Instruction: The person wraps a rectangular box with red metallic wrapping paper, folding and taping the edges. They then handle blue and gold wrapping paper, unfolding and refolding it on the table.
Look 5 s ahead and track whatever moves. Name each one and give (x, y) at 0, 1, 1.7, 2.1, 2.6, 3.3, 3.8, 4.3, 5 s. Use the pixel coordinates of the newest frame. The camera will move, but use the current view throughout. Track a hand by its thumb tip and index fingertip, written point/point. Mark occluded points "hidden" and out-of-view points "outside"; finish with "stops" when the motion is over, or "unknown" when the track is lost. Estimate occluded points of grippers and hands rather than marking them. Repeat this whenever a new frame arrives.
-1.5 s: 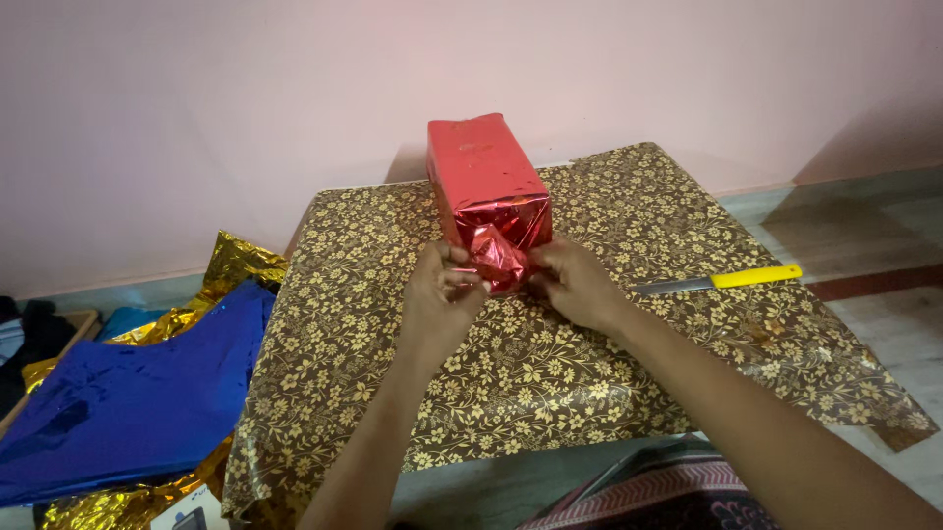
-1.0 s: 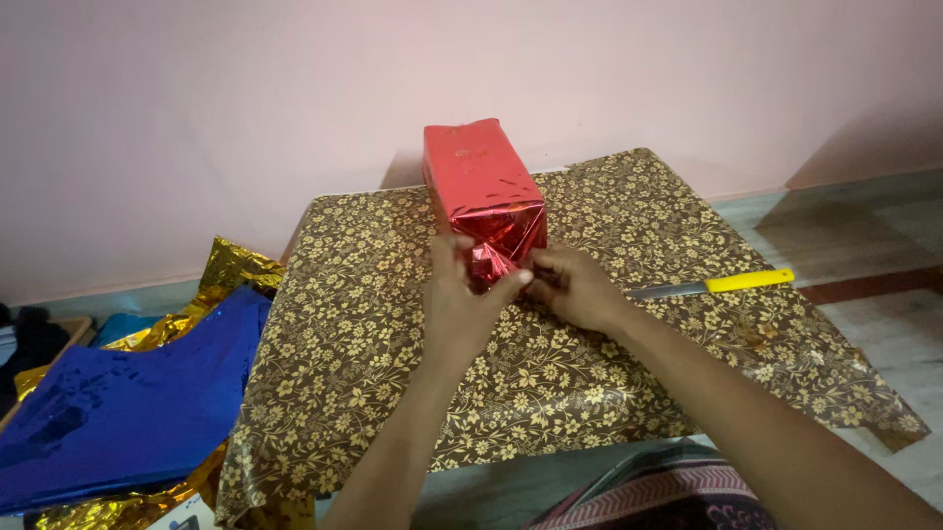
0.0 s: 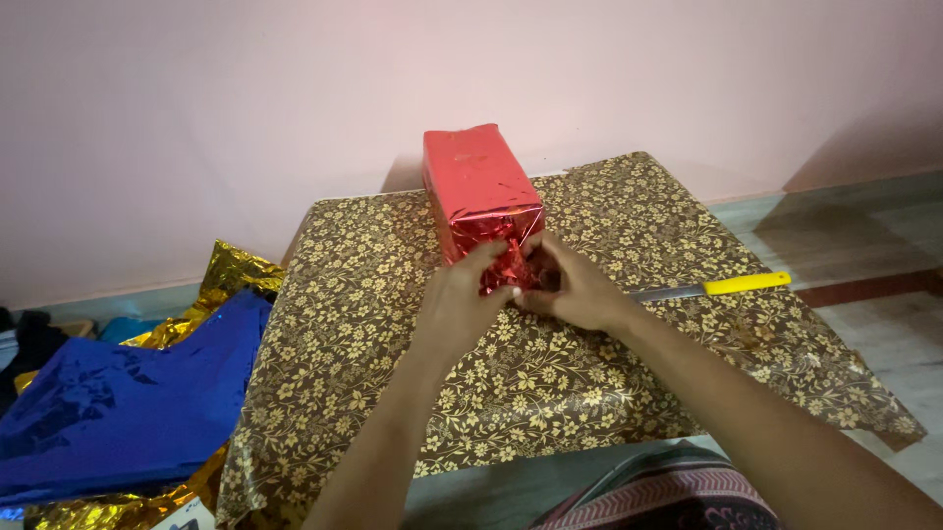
left hand: (511, 293)/(502, 247) (518, 305)/(494, 254) (496, 284)/(485, 260) (494, 288)/(486, 264) (481, 267)/(482, 253) (492, 254)/(483, 221) (489, 255)/(480, 240) (494, 252)/(488, 238) (490, 236)/(489, 220)
right hand: (519, 303)/(523, 269) (514, 259)/(525, 273) (516, 284)/(513, 273) (511, 281)/(501, 257) (522, 266)/(526, 254) (516, 260)/(520, 243) (512, 262)/(523, 250) (513, 249)/(519, 242) (506, 234)/(518, 225)

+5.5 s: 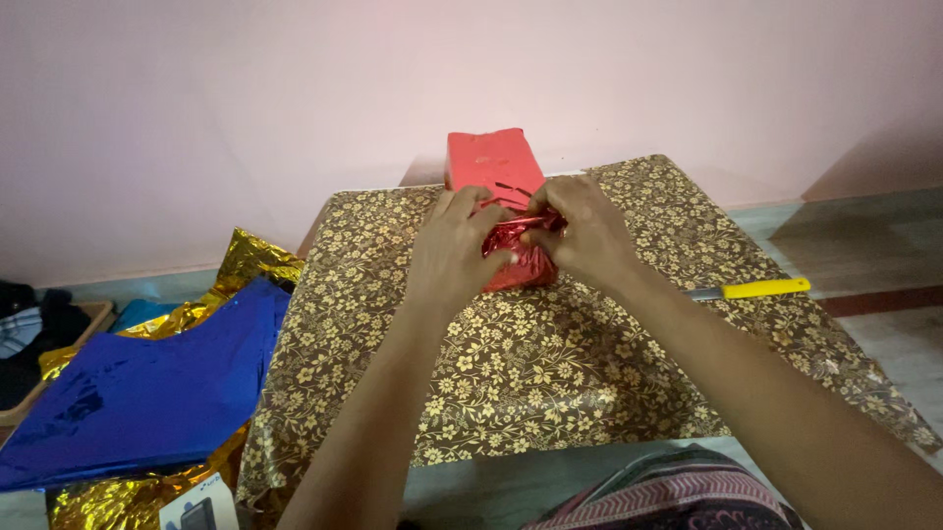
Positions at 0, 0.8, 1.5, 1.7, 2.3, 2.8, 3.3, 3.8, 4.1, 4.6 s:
piece of clear tape: hidden hidden hidden hidden (637, 351) (632, 307) (528, 241) hidden hidden hidden
right hand: (526, 237)/(537, 216) (533, 226)/(532, 222) (640, 354)/(617, 348) (625, 349)/(616, 332) (642, 352)/(646, 360) (658, 279)/(643, 296) (534, 252)/(542, 236) (532, 247)/(533, 227) (543, 260)/(545, 233) (531, 248)/(534, 222)

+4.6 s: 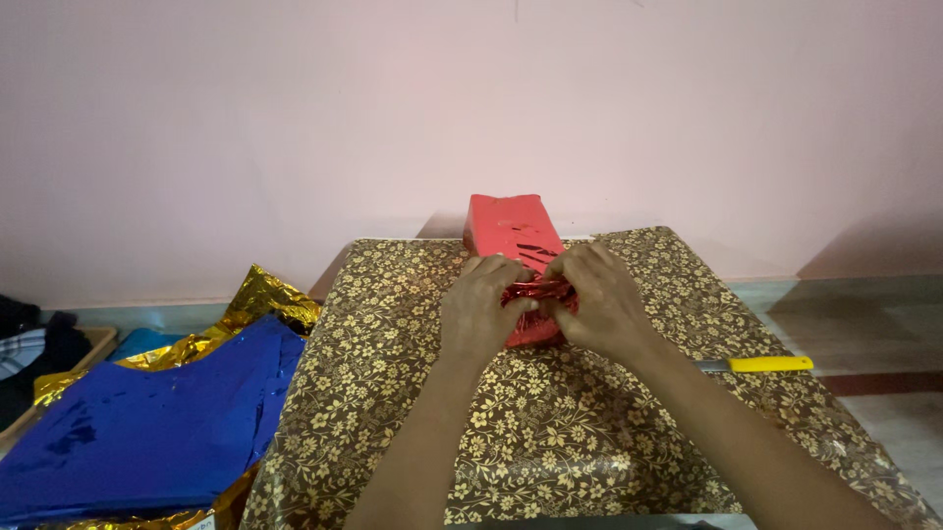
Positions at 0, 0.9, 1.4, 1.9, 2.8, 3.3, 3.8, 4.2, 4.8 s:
box wrapped in red metallic paper: (516, 262) (519, 259) (519, 260) (516, 262) (521, 269) (522, 278) (521, 308) (535, 279) (548, 305)
left hand: (534, 307)/(523, 277) (538, 309)/(523, 279) (546, 313)/(527, 274) (542, 315)/(522, 278) (500, 272)/(478, 259) (487, 271)/(475, 269) (474, 278)/(465, 283) (491, 264)/(483, 255) (470, 304)/(496, 302)
right hand: (550, 300)/(555, 277) (550, 275)/(555, 271) (547, 277)/(552, 271) (565, 275)/(546, 278) (582, 256)/(572, 238) (589, 254)/(559, 268) (587, 267)/(558, 297) (608, 248)/(567, 279) (612, 267)/(589, 292)

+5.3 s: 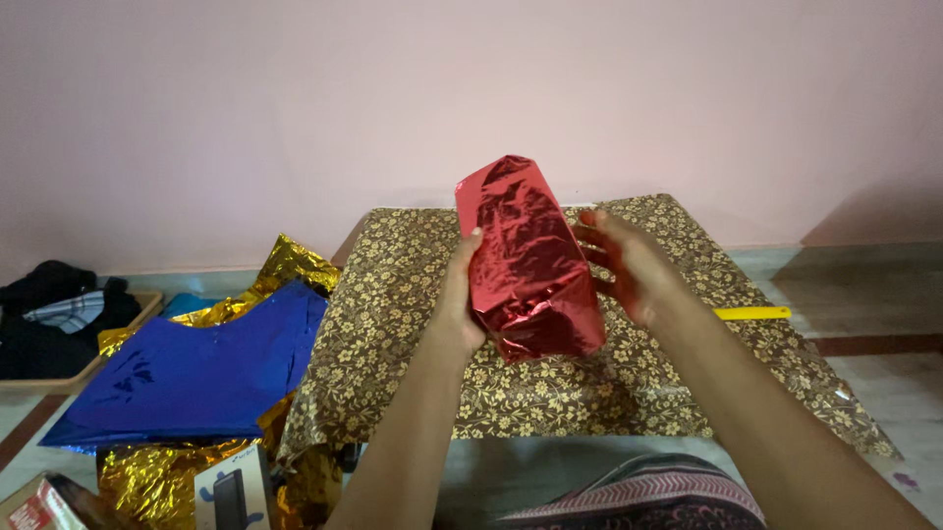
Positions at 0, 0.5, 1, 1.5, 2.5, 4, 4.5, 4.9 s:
box wrapped in red metallic paper: (528, 261) (559, 259) (569, 213) (571, 263) (549, 281) (551, 203) (542, 239) (594, 225)
left hand: (479, 227)/(511, 240) (500, 236)/(497, 236) (526, 203)/(495, 200) (456, 190)/(500, 223) (496, 230)/(507, 259) (511, 267)/(490, 224) (480, 242)/(486, 247) (526, 225)/(523, 228)
right hand: (595, 210)/(574, 219) (611, 219)/(583, 233) (669, 174)/(611, 174) (641, 192)/(598, 212) (624, 203)/(613, 205) (568, 306)/(636, 174) (595, 230)/(577, 219) (653, 205)/(639, 202)

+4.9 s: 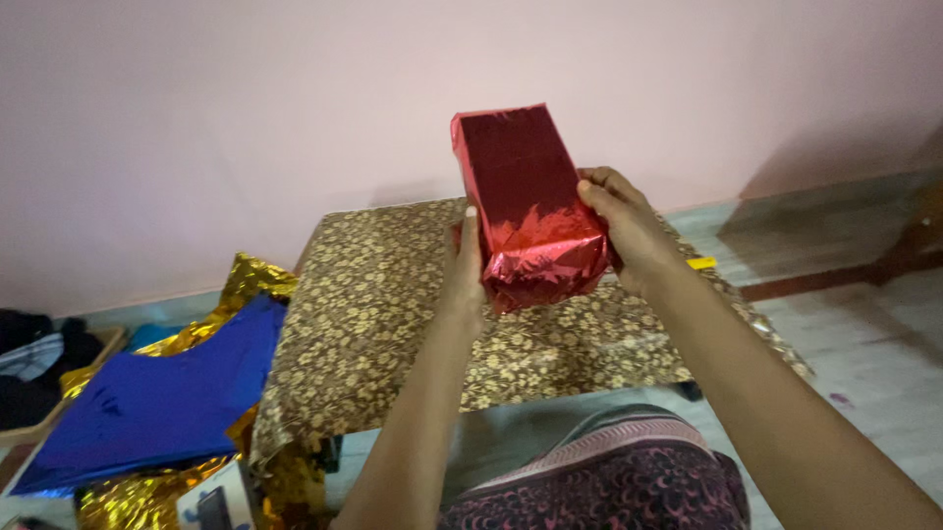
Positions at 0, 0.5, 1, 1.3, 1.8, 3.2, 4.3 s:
box wrapped in red metallic paper: (528, 208) (520, 199) (469, 245) (441, 255) (440, 302) hidden hidden
blue metallic wrapping paper: (167, 400) (167, 400) (167, 400) (167, 400) (167, 400) (167, 400) (160, 305)
left hand: (468, 215)/(469, 218) (476, 200)/(477, 211) (444, 243)/(434, 239) (422, 262)/(422, 249) (422, 217)/(425, 200) (248, 322)/(246, 318) (170, 291)/(178, 287)
right hand: (583, 182)/(572, 180) (587, 174)/(577, 168) (520, 231)/(515, 227) (483, 243)/(483, 238) (451, 217)/(448, 212) (263, 291)/(269, 279) (238, 293)/(245, 261)

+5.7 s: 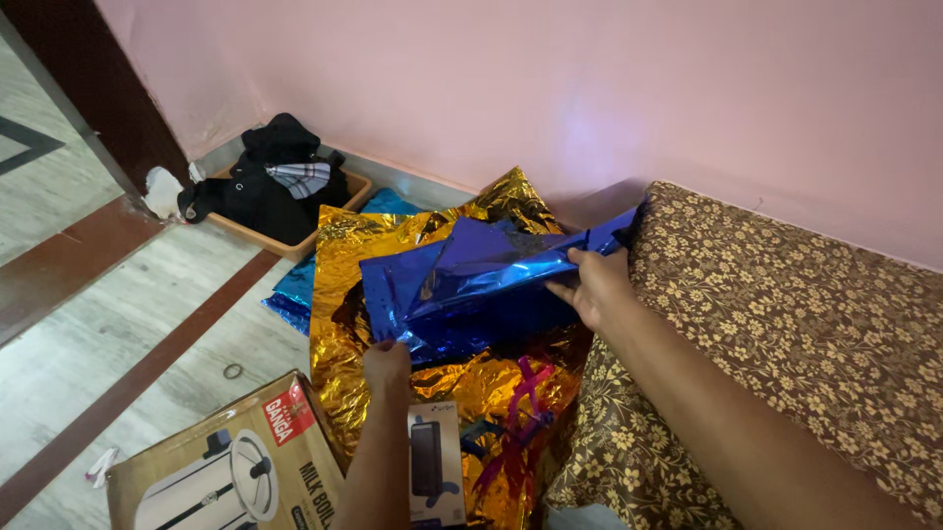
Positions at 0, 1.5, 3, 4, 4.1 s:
blue metallic wrapping paper: (479, 287) (529, 328) (499, 379) stops
gold metallic wrapping paper: (346, 265) (393, 228) (651, 279) (628, 313) (629, 319)
left hand: (402, 340)/(392, 339) (324, 233)/(334, 204) (732, 381)/(736, 367) (581, 340)/(545, 300) (661, 345)/(610, 295)
right hand: (569, 253)/(581, 238) (505, 292)/(508, 280) (801, 300)/(794, 273) (775, 305)/(766, 291) (770, 306)/(763, 289)

